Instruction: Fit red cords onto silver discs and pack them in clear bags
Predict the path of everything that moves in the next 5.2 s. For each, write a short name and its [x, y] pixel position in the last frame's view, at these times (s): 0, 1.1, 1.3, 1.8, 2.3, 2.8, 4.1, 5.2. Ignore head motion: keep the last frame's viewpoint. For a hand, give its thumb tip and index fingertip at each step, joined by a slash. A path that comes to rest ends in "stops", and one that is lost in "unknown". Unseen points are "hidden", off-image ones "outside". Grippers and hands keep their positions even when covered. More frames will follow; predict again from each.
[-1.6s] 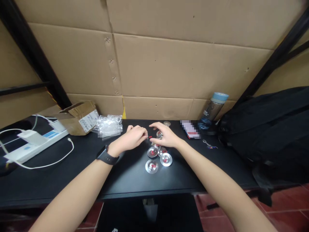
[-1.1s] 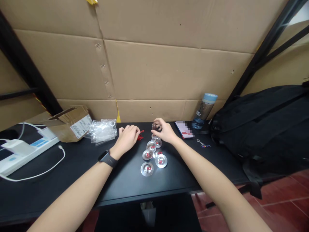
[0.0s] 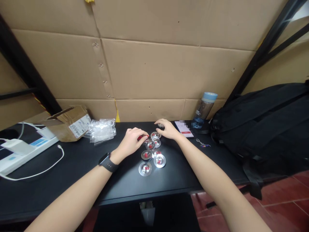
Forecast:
silver disc: [149, 144] [146, 131] [149, 129] [162, 125] [161, 125] hidden hidden hidden
silver disc: hidden [150, 145] [150, 145] [150, 145] [151, 145] [148, 139] [164, 126] hidden
silver disc: [146, 155] [146, 155] [146, 155] [146, 155] [146, 155] [146, 155] [146, 155] [147, 137]
left hand: [147, 136]/[148, 138] [143, 133]/[145, 133] [142, 132]/[143, 133] [136, 135]/[135, 135] [151, 146]/[150, 147] [148, 140]/[148, 142] [135, 136]/[137, 134] [144, 137]/[142, 139]
right hand: [157, 129]/[154, 124] [145, 138]/[145, 129] [148, 135]/[148, 126] [162, 126]/[161, 124] [161, 128]/[159, 124] [163, 129]/[162, 126] [161, 129]/[163, 124] [151, 144]/[142, 133]

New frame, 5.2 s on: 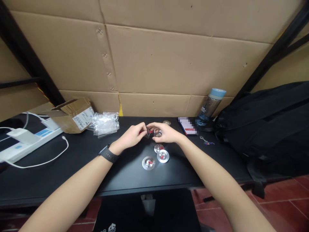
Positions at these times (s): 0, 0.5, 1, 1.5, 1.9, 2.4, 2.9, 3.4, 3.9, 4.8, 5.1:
silver disc: [151, 132] [154, 129] [153, 128] [159, 121] [166, 122] [167, 123] hidden hidden hidden hidden hidden
silver disc: [159, 138] [159, 138] [159, 138] [159, 138] [159, 138] [160, 138] [157, 131] [155, 124] [153, 129] [168, 118] [167, 122]
left hand: [147, 132]/[146, 134] [148, 132]/[146, 133] [149, 129]/[147, 131] [143, 127]/[141, 128] [141, 131]/[143, 130] [155, 140]/[162, 143] [148, 132]/[156, 130] [146, 130]/[150, 123] [150, 131]/[149, 132] [139, 128]/[138, 130] [139, 129]/[138, 131]
right hand: [154, 139]/[146, 128] [151, 140]/[150, 128] [151, 138]/[147, 126] [156, 125]/[154, 114] [165, 125]/[164, 122] [166, 123]/[164, 121] [157, 138]/[155, 130] [154, 131]/[153, 120] [148, 139]/[146, 125] [164, 123]/[163, 114] [167, 124]/[167, 119]

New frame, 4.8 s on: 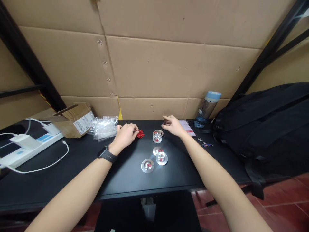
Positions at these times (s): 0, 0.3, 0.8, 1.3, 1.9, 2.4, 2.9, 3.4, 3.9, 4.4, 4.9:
silver disc: [157, 139] [157, 139] [157, 138] [152, 140] [150, 135] [150, 133] [165, 121] [165, 126] hidden hidden hidden
silver disc: [157, 133] [157, 133] [157, 133] [157, 133] [157, 133] [157, 133] [157, 133] [157, 133] [157, 133] [150, 130] [159, 126]
left hand: [138, 131]/[137, 133] [138, 132]/[137, 134] [156, 147]/[162, 143] [153, 142]/[154, 143] [148, 138]/[151, 138] [145, 131]/[146, 129] [138, 130]/[139, 129] [138, 134]/[142, 133] [141, 133]/[143, 133] [146, 134]/[147, 133] [138, 130]/[138, 131]
right hand: [163, 126]/[162, 117] [166, 127]/[165, 122] [165, 129]/[162, 125] [165, 128]/[165, 126] [155, 133]/[150, 127] [146, 141]/[143, 129] [163, 124]/[162, 117] [163, 128]/[162, 125] [156, 136]/[153, 130] [147, 136]/[147, 126] [158, 130]/[157, 125]

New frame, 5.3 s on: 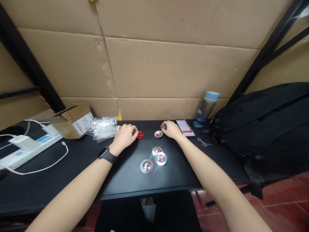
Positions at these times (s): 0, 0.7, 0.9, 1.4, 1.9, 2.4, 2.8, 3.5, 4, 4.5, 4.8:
silver disc: [158, 134] [158, 134] [158, 132] [147, 133] [147, 132] [152, 128] [164, 127] [163, 126] hidden hidden hidden
silver disc: [157, 151] [157, 151] [157, 151] [157, 151] [157, 151] [157, 151] [157, 151] [157, 151] [150, 144] [149, 143] [148, 133]
left hand: [137, 132]/[136, 134] [139, 132]/[139, 135] [140, 132]/[140, 135] [148, 134]/[147, 131] [145, 131]/[146, 131] [139, 130]/[139, 130] [136, 133]/[135, 134] [157, 153]/[160, 152] [149, 145]/[150, 143] [139, 132]/[140, 134] [147, 137]/[147, 138]
right hand: [163, 128]/[163, 127] [157, 139]/[153, 137] [158, 132]/[155, 133] [149, 129]/[149, 127] [148, 128]/[144, 127] [149, 133]/[148, 124] [164, 128]/[164, 126] [160, 130]/[159, 124] [154, 141]/[151, 137] [150, 142]/[147, 142] [149, 132]/[150, 130]

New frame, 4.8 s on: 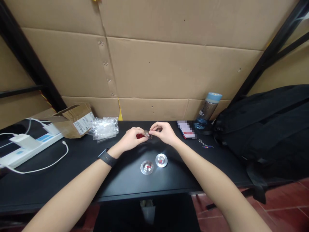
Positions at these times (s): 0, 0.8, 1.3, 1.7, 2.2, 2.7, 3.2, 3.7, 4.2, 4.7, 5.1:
silver disc: [148, 134] [149, 132] [165, 127] [165, 127] [165, 128] hidden hidden hidden hidden hidden hidden
silver disc: [161, 160] [161, 160] [161, 160] [161, 160] [164, 161] [154, 140] [151, 131] [163, 124] [164, 127] [163, 127] hidden
silver disc: [147, 168] [147, 168] [147, 168] [147, 168] [147, 168] [147, 168] [147, 168] [147, 168] [147, 168] [151, 158] [146, 138]
left hand: [147, 138]/[148, 139] [144, 133]/[145, 133] [136, 133]/[136, 134] [144, 137]/[146, 136] [164, 164]/[163, 162] [153, 139]/[154, 141] [146, 132]/[147, 132] [138, 131]/[138, 132] [148, 159]/[151, 153] [154, 156]/[154, 157] [147, 136]/[147, 137]
right hand: [149, 133]/[150, 131] [147, 139]/[145, 129] [163, 129]/[163, 125] [164, 130]/[162, 127] [164, 131]/[162, 125] [161, 132]/[155, 129] [147, 139]/[146, 127] [160, 127]/[160, 122] [164, 130]/[163, 127] [159, 132]/[156, 127] [146, 144]/[145, 136]

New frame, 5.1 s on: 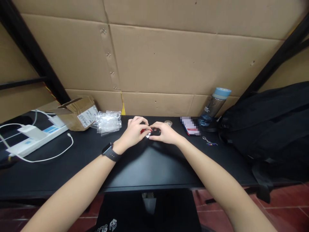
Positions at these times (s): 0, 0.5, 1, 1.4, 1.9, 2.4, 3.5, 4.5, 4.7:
silver disc: [149, 133] [151, 130] [153, 128] [162, 122] [169, 123] stops
left hand: [150, 131]/[150, 132] [148, 124]/[148, 124] [149, 128]/[148, 129] [145, 124]/[144, 127] [141, 126]/[139, 129] [142, 136]/[147, 123] [140, 135]/[140, 123] stops
right hand: [149, 139]/[148, 131] [150, 137]/[148, 130] [151, 134]/[149, 124] [160, 128]/[159, 121] [169, 126]/[169, 123] [169, 127]/[166, 120] [170, 128]/[169, 120] stops

